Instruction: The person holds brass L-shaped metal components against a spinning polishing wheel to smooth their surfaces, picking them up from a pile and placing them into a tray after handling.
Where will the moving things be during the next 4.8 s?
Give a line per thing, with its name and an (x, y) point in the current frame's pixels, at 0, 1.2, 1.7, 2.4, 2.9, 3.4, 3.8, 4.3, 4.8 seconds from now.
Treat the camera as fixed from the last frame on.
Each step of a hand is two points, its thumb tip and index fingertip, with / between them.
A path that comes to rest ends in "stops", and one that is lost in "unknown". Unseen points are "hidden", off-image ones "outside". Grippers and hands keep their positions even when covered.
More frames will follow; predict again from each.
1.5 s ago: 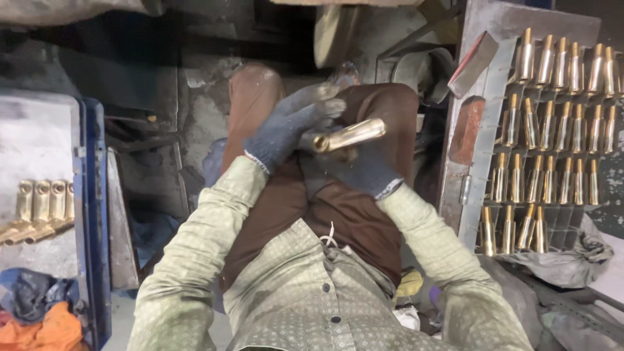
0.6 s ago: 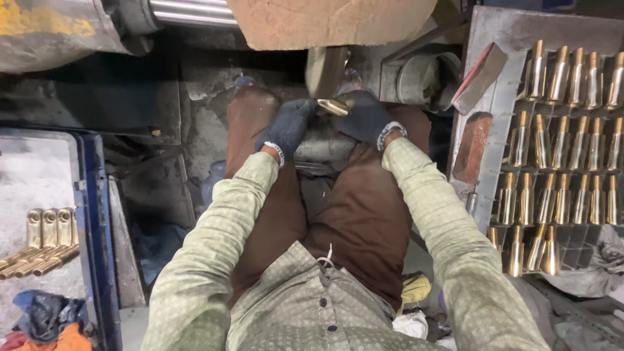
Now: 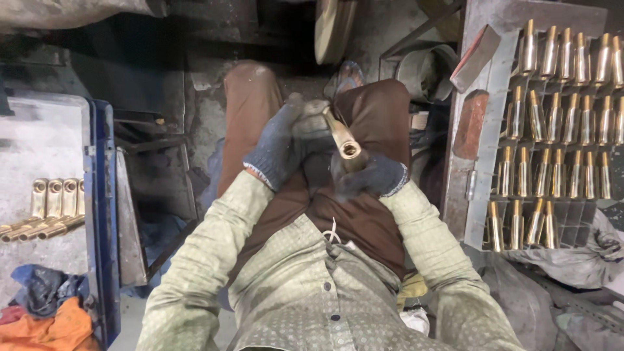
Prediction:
brass L-shaped component: (341, 137) (334, 96) (281, 120) (291, 130) (324, 123) (326, 121) (323, 82) (315, 79) (312, 75)
short steel rod: (471, 184) (471, 184) (471, 184) (458, 181) (381, 143) (366, 132) (360, 88) (341, 84) (340, 77)
left hand: (295, 97)/(323, 105) (272, 89)/(292, 88) (289, 118)/(309, 130) (293, 121)/(312, 130) (306, 117)/(313, 124) (294, 94)/(300, 98) (293, 54)/(303, 57) (284, 51)/(294, 50) (285, 46)/(293, 46)
right hand: (342, 186)/(339, 180) (334, 118)/(329, 108) (423, 160)/(458, 150) (463, 181)/(469, 177) (400, 153)/(393, 134) (366, 138)/(367, 122) (353, 96)/(354, 81) (347, 85)/(342, 80) (347, 59)/(351, 76)

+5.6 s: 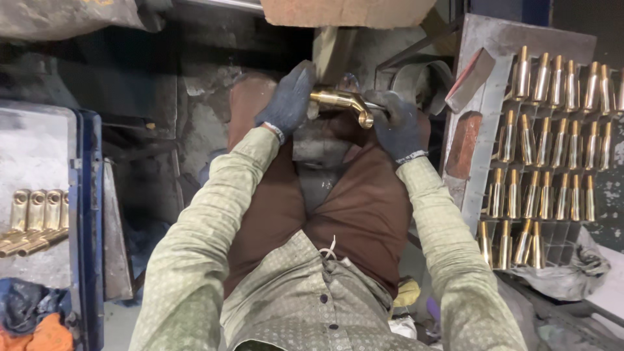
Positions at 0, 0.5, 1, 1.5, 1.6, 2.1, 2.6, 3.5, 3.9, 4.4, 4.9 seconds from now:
brass L-shaped component: (343, 100) (335, 99) (332, 96) (327, 99) (331, 100) (327, 99) (328, 99) (328, 102) (332, 102) (333, 100) (325, 104)
short steel rod: (376, 107) (367, 103) (360, 100) (351, 99) (352, 100) (351, 99) (350, 98) (349, 100) stops
left hand: (308, 71)/(314, 68) (297, 73)/(304, 66) (296, 72)/(302, 65) (296, 75)/(301, 67) (300, 75)/(304, 66) (297, 75)/(301, 65) (298, 74)/(302, 65) (293, 76)/(300, 73) (296, 76)/(303, 77) (294, 73)/(301, 76) (288, 74)/(293, 63)
right hand: (373, 107)/(372, 97) (359, 106)/(360, 95) (354, 105)/(355, 95) (357, 97)/(353, 95) (361, 96)/(359, 98) (361, 91)/(357, 97) (361, 97)/(361, 92) (354, 98)/(356, 94) (355, 91)/(354, 97) (359, 85)/(358, 98) (356, 103)/(352, 99)

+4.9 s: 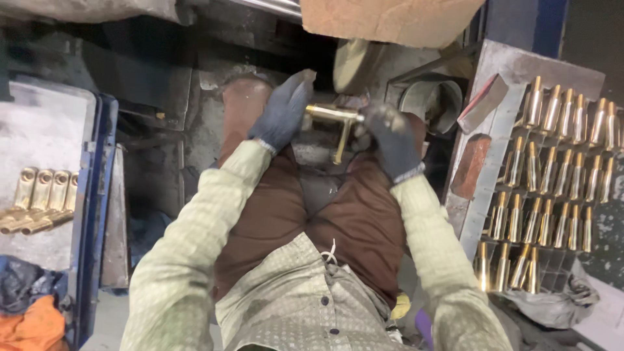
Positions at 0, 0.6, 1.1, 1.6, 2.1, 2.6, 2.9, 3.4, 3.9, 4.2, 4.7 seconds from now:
brass L-shaped component: (337, 117) (328, 103) (328, 102) (330, 102) (374, 170) (551, 251) outside (569, 278) (568, 277) (568, 265) (568, 265)
short steel rod: (361, 118) (364, 112) (347, 105) (353, 103) (384, 171) (505, 259) (559, 298) (524, 288) (525, 295) (525, 300) hidden
left hand: (305, 85)/(310, 74) (302, 73)/(310, 62) (299, 73)/(308, 72) (296, 76)/(301, 71) (331, 127)/(339, 122) (379, 172)/(380, 154) (324, 158)/(323, 148) (334, 166)/(328, 150) (338, 164)/(329, 146) (342, 165)/(334, 155) (337, 177)/(329, 171)
right hand: (368, 119)/(365, 114) (355, 115)/(357, 102) (353, 103)/(357, 102) (360, 93)/(357, 104) (392, 168)/(384, 164) (503, 264)/(493, 250) (574, 309)/(577, 307) (533, 294)/(536, 291) (536, 299)/(526, 297) (537, 301)/(525, 304) (544, 304)/(533, 299)

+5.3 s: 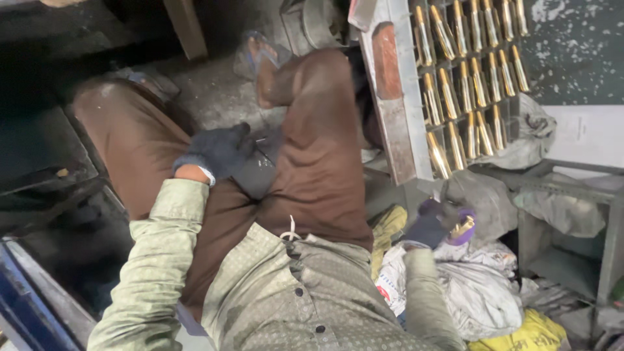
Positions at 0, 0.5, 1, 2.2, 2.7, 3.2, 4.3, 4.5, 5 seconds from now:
brass L-shaped component: hidden hidden hidden hidden hidden hidden outside outside (183, 134)
short steel rod: hidden (404, 114) hidden (378, 125) stops
reddish-brown polishing compound bar: (386, 60) (386, 60) (383, 48) (232, 85) (335, 71) (327, 55) (366, 49) stops
left hand: (251, 142)/(244, 135) (248, 135)/(244, 120) (253, 132)/(248, 120) (181, 65)/(227, 69) (215, 87)/(221, 80) (3, 196)/outside outside outside (220, 153)/(219, 147)
right hand: (447, 201)/(445, 198) (391, 132)/(406, 116) (372, 69)/(403, 48) (256, 96)/(245, 84) (291, 80)/(287, 64) (298, 90)/(300, 72) (268, 101)/(281, 78) (243, 109)/(254, 78) (239, 147)/(235, 133)

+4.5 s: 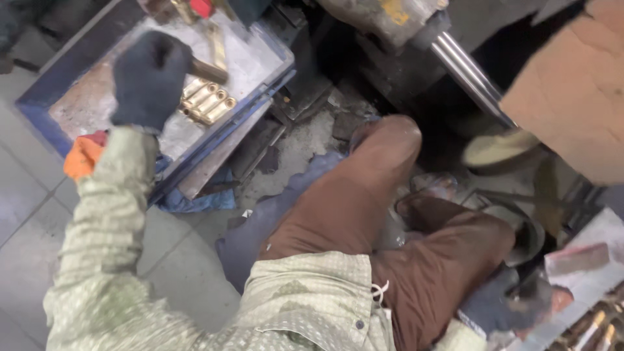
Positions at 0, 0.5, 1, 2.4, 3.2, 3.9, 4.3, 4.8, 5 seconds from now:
brass L-shaped component: (213, 62) (452, 227) (544, 285) (496, 220) (472, 239) (483, 247) (504, 244) (495, 207) (493, 204)
left hand: (186, 51)/(185, 53) (497, 284)/(485, 273) (488, 280)/(484, 321) (466, 191)/(466, 201) (480, 212)/(485, 218) (470, 206)/(472, 216) (479, 206)/(477, 214) (472, 180)/(471, 189) (469, 175)/(466, 186)
right hand: (470, 249)/(497, 247) (437, 257)/(447, 249) (552, 284)/(533, 264) (481, 215)/(471, 220) (471, 242)/(461, 238) (479, 250)/(478, 250) (508, 258)/(520, 250) (496, 217)/(505, 208) (492, 211)/(494, 206)

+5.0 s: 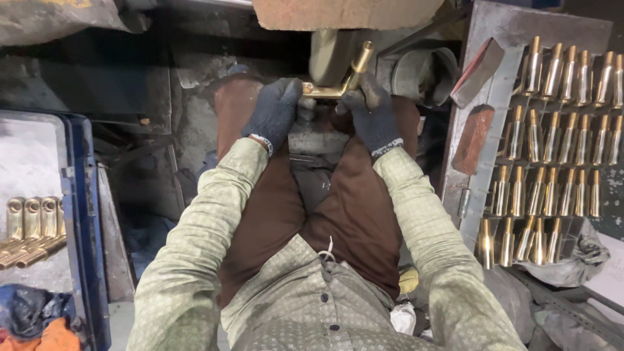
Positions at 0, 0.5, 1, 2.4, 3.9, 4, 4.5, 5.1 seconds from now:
brass L-shaped component: (343, 88) (332, 87) (328, 92) (347, 182) (331, 155) (329, 154) (328, 138) (332, 126)
left hand: (299, 82)/(311, 91) (288, 78)/(300, 91) (288, 78)/(297, 95) (313, 121)/(334, 137) (316, 102)/(333, 109) (319, 102)/(339, 110) (321, 105)/(330, 105) (315, 109)/(319, 99)
right hand: (348, 95)/(347, 88) (337, 88)/(335, 88) (339, 87)/(335, 93) (345, 203)/(364, 183) (355, 156)/(346, 151) (352, 156)/(341, 151) (334, 148)/(337, 136) (363, 116)/(344, 118)

